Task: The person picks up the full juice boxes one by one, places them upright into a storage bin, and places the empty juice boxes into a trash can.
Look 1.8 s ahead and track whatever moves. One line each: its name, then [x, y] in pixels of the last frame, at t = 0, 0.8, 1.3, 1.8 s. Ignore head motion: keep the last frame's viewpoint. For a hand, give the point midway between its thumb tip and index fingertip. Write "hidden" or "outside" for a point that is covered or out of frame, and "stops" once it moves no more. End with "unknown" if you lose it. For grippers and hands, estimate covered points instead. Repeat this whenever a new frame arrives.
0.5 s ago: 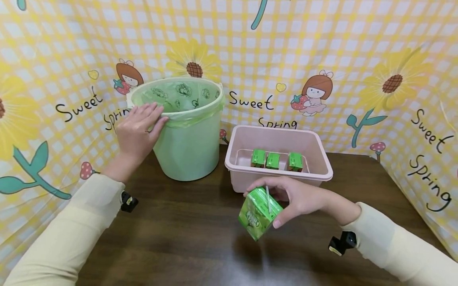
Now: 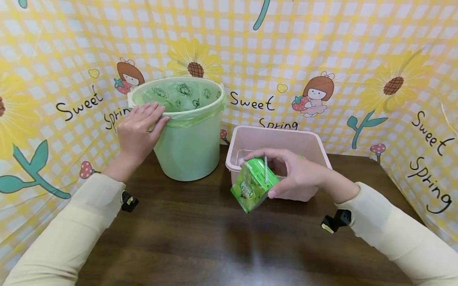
green juice box with straw: [253, 185] [232, 113] [216, 76] [203, 71]
right hand: [248, 176] [226, 103] [214, 63] [196, 62]

